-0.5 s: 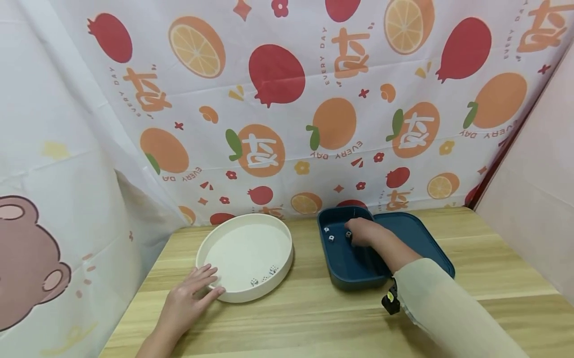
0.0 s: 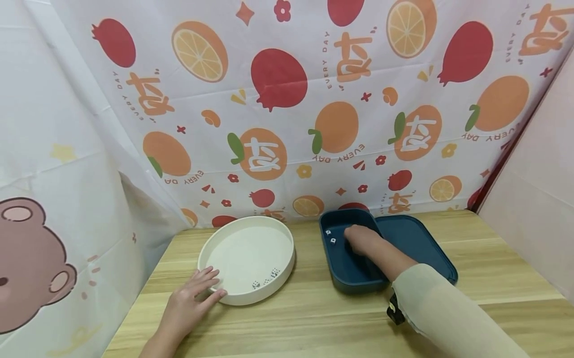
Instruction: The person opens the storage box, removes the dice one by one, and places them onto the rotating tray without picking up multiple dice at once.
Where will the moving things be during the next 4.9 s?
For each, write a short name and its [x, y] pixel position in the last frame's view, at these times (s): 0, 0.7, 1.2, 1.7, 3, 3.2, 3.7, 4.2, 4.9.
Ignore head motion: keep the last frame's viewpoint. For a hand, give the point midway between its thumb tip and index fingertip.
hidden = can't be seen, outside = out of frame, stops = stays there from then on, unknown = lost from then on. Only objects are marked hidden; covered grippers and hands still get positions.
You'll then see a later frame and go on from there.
small white die: [349, 239] [346, 242] [318, 233] [283, 250] [270, 265] [260, 270] stops
right hand: [337, 248] [331, 245] [301, 235] [265, 250] [252, 265] [252, 265] [253, 266] [258, 254] [303, 223]

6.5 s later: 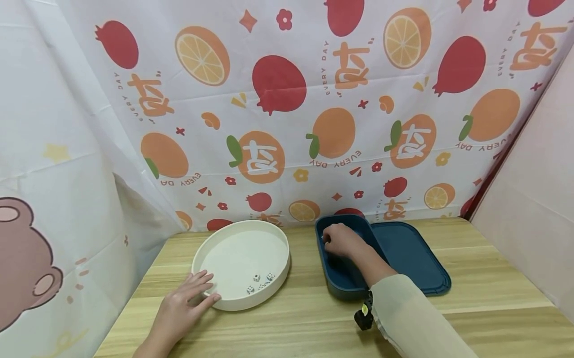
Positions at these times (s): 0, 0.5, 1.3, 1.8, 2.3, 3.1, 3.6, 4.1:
small white die: hidden [305, 227] [272, 264] [269, 268] [268, 268] [268, 267] [269, 267] [263, 276]
right hand: [310, 246] [288, 229] [253, 265] stops

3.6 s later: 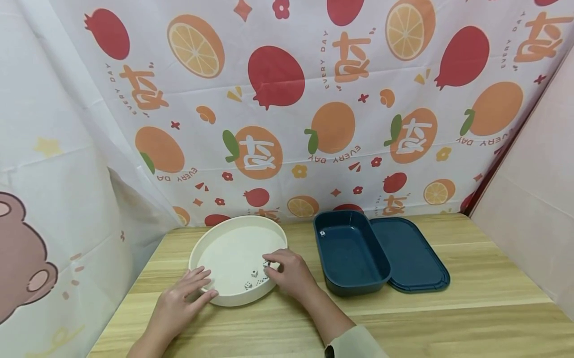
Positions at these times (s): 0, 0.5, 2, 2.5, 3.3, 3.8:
small white die: [323, 233] [323, 233] [323, 233] [322, 238] [321, 228] [300, 223]
right hand: [248, 263] [247, 264] [310, 235] [308, 242] [307, 231] [284, 227]

